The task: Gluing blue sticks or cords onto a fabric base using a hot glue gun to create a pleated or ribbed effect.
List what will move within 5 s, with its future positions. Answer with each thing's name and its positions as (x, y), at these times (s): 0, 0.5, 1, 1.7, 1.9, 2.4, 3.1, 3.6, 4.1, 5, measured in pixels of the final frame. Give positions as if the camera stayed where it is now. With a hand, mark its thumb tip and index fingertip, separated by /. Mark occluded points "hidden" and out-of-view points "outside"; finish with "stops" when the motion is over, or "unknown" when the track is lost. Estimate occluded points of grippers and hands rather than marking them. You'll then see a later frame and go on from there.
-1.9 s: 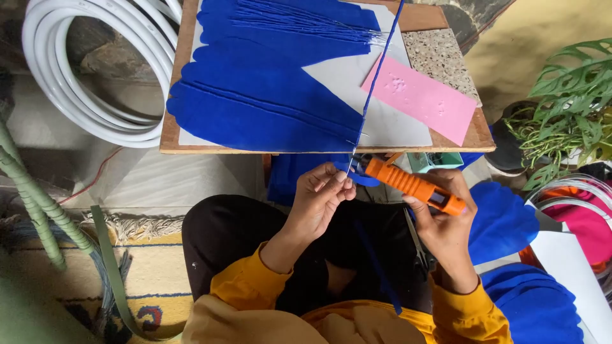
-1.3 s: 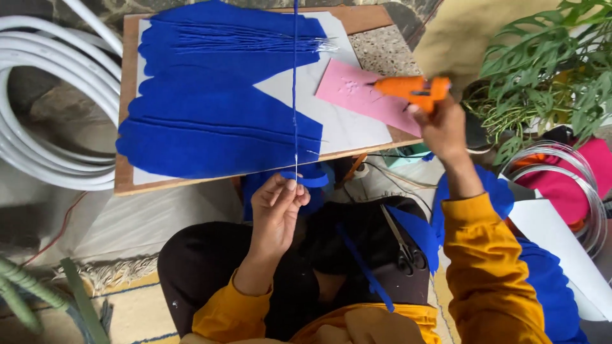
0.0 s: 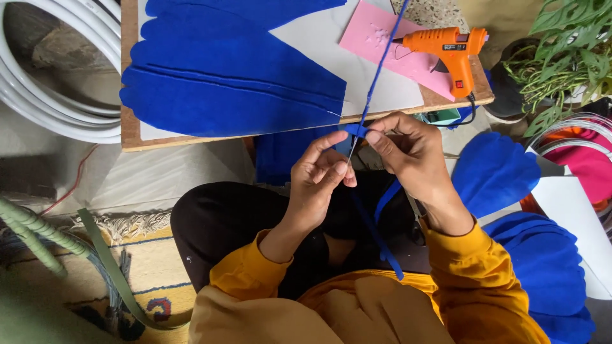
blue-wrapped wire stick: (381, 65) (383, 63) (389, 58) (402, 60) (409, 60) (323, 80) (332, 90) (333, 91) (338, 91) (345, 90)
narrow blue fabric strip: (386, 196) (389, 204) (392, 204) (394, 203) (391, 201) (375, 206) (375, 212) (377, 212) (371, 211) (366, 206)
left hand: (344, 165)/(344, 135) (347, 168)/(349, 139) (349, 166)/(351, 140) (349, 163)/(358, 140) (344, 161)/(359, 139) (334, 146)/(343, 142) (335, 144)/(346, 152) (335, 149)/(347, 147) (337, 152)/(347, 150) (339, 153)/(348, 153)
right hand: (372, 133)/(370, 132) (374, 140)/(367, 137) (379, 143)/(367, 137) (378, 142)/(366, 141) (368, 141)/(360, 139) (347, 161)/(344, 162) (347, 170)/(341, 168) stops

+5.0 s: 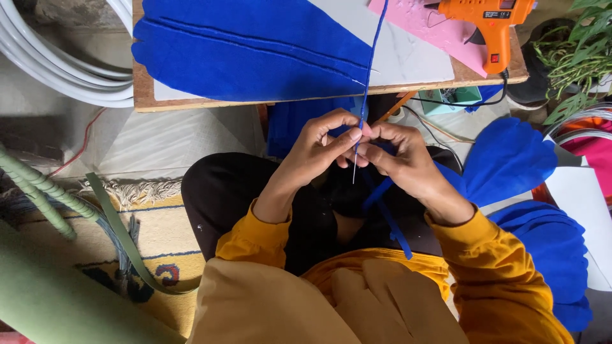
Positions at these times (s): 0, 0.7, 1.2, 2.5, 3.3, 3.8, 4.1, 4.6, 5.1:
blue-wrapped wire stick: (370, 62) (365, 60) (359, 53) (367, 50) (363, 50) (370, 56) (366, 59) (382, 57) (369, 63)
narrow blue fabric strip: (381, 189) (384, 146) (386, 148) (388, 141) (392, 165) (395, 180) (398, 182) (402, 184) (406, 187)
left hand: (359, 132)/(367, 132) (359, 133)/(359, 135) (360, 122)/(354, 122) (364, 122)/(366, 124) (362, 120)/(358, 117) (361, 128)/(367, 127) (362, 128)/(366, 128) (369, 125)/(369, 119) (367, 134)/(371, 135)
right hand: (364, 149)/(357, 147) (355, 151)/(353, 149) (357, 142)/(358, 142) (364, 140)/(365, 137) (360, 137)/(365, 136) (370, 143)/(366, 146) (371, 142)/(367, 144) (370, 141)/(373, 138) (372, 152)/(368, 149)

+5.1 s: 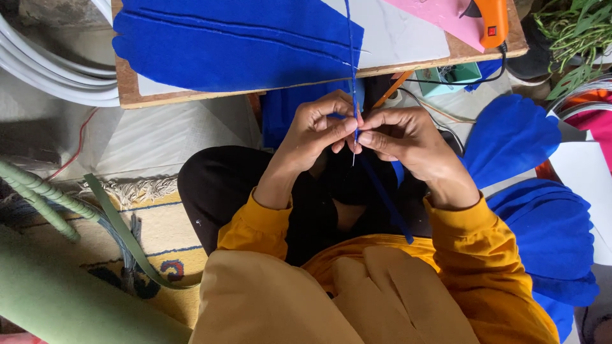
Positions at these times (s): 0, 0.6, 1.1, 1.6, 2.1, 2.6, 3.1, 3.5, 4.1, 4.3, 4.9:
blue-wrapped wire stick: (351, 46) (370, 42) (348, 44) (369, 41) (345, 44) (374, 38) (354, 42) (364, 37) (356, 42) (357, 37) outside
narrow blue fabric strip: (398, 172) hidden hidden hidden (394, 166) (396, 167) (399, 169) (383, 153) (364, 133) (364, 129) (408, 85)
left hand: (355, 121)/(360, 122) (354, 114)/(363, 111) (353, 113)/(354, 114) (353, 109)/(364, 112) (355, 115)/(356, 116) (363, 110)/(360, 104) (357, 113)/(359, 111) (366, 110)/(359, 106) (360, 120)/(364, 118) (360, 119)/(363, 114) (369, 59)/(372, 56)
right hand: (361, 139)/(356, 136) (353, 130)/(351, 131) (357, 128)/(358, 129) (361, 126)/(362, 126) (362, 130)/(359, 129) (360, 125)/(364, 125) (366, 131)/(363, 127) (362, 127)/(366, 123) (367, 129)/(363, 128) (368, 127)/(366, 131) (447, 70)/(455, 46)

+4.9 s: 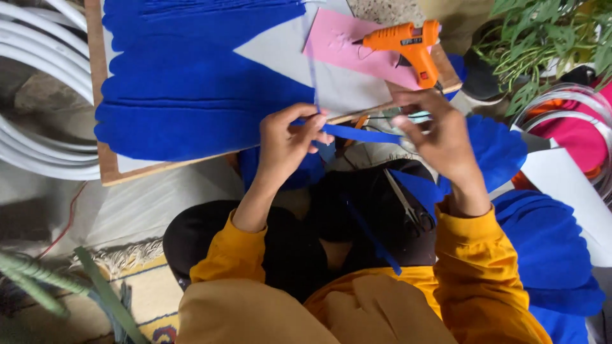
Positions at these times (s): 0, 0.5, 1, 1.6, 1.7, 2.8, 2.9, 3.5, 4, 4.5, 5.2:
orange hot glue gun: (409, 44) (417, 39) (432, 49) (428, 97) (407, 139) (380, 157) (382, 158) (378, 155) (381, 155) (379, 157) (382, 163)
blue-wrapped wire stick: (311, 48) (269, 44) (277, 75) (273, 77) (273, 73) (279, 73) (278, 73) (279, 71) stops
narrow blue fabric strip: (361, 135) (325, 129) (323, 132) stops
left hand: (323, 118)/(326, 114) (307, 125)/(308, 116) (306, 127)/(306, 116) (305, 129)/(304, 117) (306, 129)/(305, 116) (310, 134)/(309, 121) (310, 134)/(309, 120) (311, 134)/(310, 122) stops
right hand: (393, 118)/(396, 98) (415, 65)/(422, 60) (428, 73)/(425, 70) (428, 125)/(420, 113) (407, 157)/(407, 157) (386, 175)/(398, 174) (389, 176)/(399, 173) (384, 172)/(391, 163) (387, 172)/(395, 163) (387, 173)/(398, 166) (390, 179)/(401, 172)

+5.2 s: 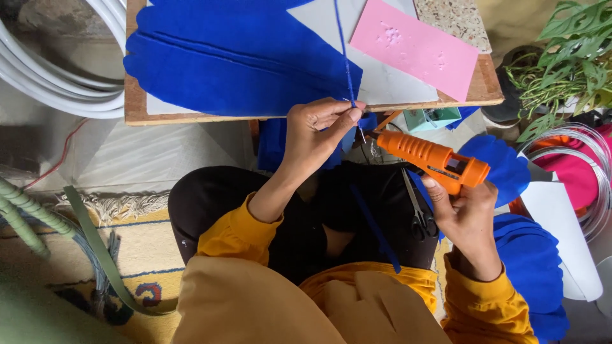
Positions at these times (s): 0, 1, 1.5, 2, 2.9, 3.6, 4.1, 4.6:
orange hot glue gun: (432, 161) (492, 49) (495, 66) (499, 83) stops
blue-wrapped wire stick: (341, 36) (345, 39) (374, 80) (374, 74) (399, 85) (416, 89) (387, 72) (387, 82)
narrow blue fabric strip: (368, 120) (390, 120) (410, 137) (410, 151) (429, 174) hidden hidden hidden
black-handled scissors: (418, 211) (418, 211) (421, 206) (404, 227) (409, 208) (416, 220) (420, 222) hidden
left hand: (360, 118)/(362, 107) (366, 119)/(371, 107) (387, 131)/(390, 121) (389, 140)/(394, 132) (404, 164)/(409, 156) (413, 178)/(418, 168) (405, 162)/(409, 151) (408, 167)/(412, 159)
right hand: (425, 179)/(438, 173) (471, 69)/(496, 43) (426, 229)/(436, 211) (397, 252)/(400, 227) (389, 231)/(402, 197) (393, 238)/(403, 205) (429, 239)/(427, 234) (417, 178)/(412, 169)

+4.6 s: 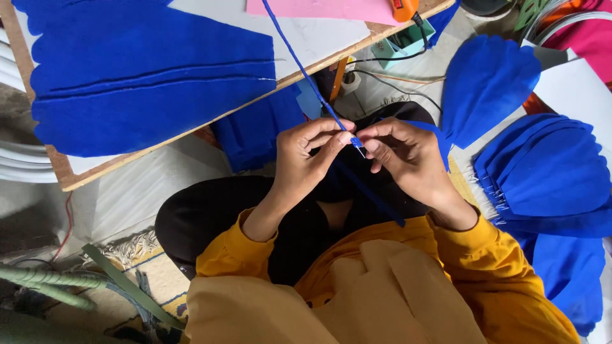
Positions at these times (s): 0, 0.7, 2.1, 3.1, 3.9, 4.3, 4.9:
blue-wrapped wire stick: (292, 53) (299, 59) (140, 124) (140, 127) (166, 147) (154, 151) (180, 110)
left hand: (348, 135)/(350, 125) (346, 133)/(350, 136) (321, 123)/(320, 124) (325, 132)/(317, 137) (307, 119)/(309, 129) (310, 120)/(308, 127) (323, 119)/(319, 124)
right hand: (368, 141)/(361, 132) (363, 143)/(358, 147) (356, 143)/(318, 124) (339, 129)/(340, 121) (343, 172)/(340, 169) (385, 147)/(384, 162) (316, 123)/(324, 122)

